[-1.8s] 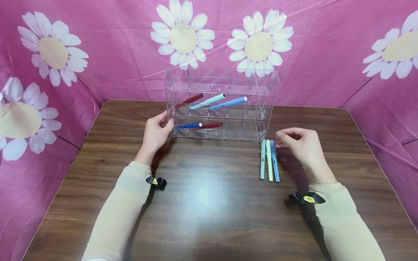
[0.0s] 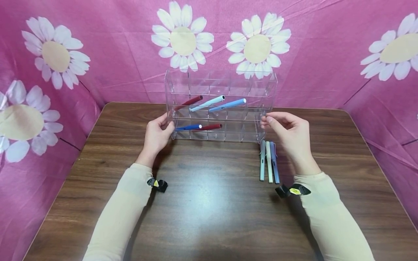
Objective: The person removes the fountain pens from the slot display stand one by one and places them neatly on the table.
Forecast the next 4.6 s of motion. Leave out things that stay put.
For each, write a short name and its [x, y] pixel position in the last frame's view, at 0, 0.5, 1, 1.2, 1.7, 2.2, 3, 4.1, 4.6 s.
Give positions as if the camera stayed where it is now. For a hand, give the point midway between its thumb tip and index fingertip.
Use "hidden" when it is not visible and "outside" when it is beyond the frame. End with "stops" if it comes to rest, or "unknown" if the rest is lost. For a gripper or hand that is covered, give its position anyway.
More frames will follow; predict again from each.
blue fountain pen with white end: [228, 105] [228, 105] [228, 105] [228, 105] [227, 105] [227, 105] [231, 101] [243, 95] [252, 93]
right hand: [272, 115] [267, 109] [257, 103] [254, 101] [247, 100] [244, 99] [248, 94] [264, 84] [276, 82]

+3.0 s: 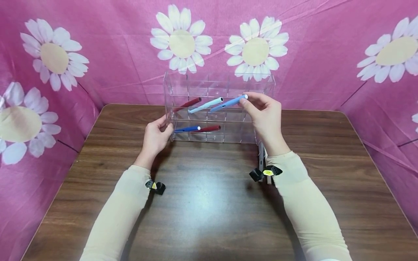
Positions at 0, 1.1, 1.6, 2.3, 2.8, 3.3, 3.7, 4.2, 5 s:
blue fountain pen with white end: [229, 103] [242, 97] [251, 95] [263, 98] [268, 111] [274, 117] [280, 123] [283, 132] [285, 145]
right hand: [247, 95] [263, 86] [274, 84] [288, 87] [294, 96] [299, 101] [304, 108] [307, 115] [305, 125]

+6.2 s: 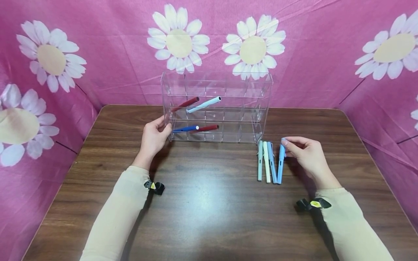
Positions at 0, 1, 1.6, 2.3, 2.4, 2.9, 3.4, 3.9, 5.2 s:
right hand: [288, 140] [284, 142] [282, 144] [285, 144] [286, 143] [292, 137] [288, 137] [282, 136] [252, 128]

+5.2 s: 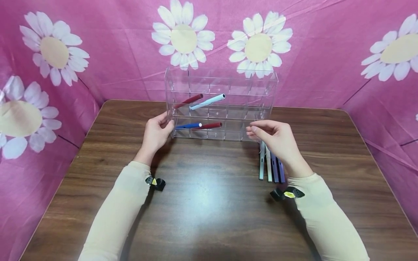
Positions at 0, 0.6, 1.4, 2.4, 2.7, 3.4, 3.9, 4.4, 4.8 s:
dark red fountain pen: [208, 126] [208, 126] [208, 126] [207, 126] [211, 125] [219, 121] [228, 120] [234, 123] [241, 126]
right hand: [256, 127] [244, 123] [227, 123] [223, 124] [227, 121] [238, 116] [247, 113] [254, 113] [260, 113]

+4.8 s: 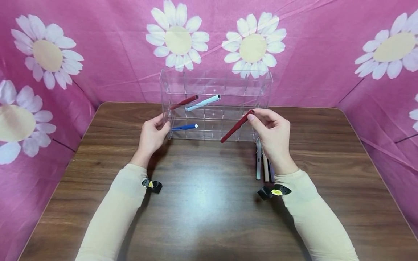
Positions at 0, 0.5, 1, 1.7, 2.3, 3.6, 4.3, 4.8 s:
dark red fountain pen: [237, 126] [245, 127] [256, 130] [268, 136] [280, 146] [284, 158] stops
right hand: [255, 113] [264, 113] [274, 114] [287, 118] [295, 124] [290, 136] [291, 140] [289, 141]

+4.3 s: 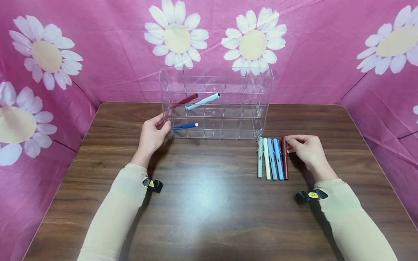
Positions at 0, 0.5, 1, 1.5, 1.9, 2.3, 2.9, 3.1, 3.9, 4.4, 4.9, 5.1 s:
right hand: [293, 138] [291, 139] [291, 141] [294, 143] [295, 141] [298, 133] [292, 119] [289, 116] [267, 108] [252, 105] [241, 102] [236, 101]

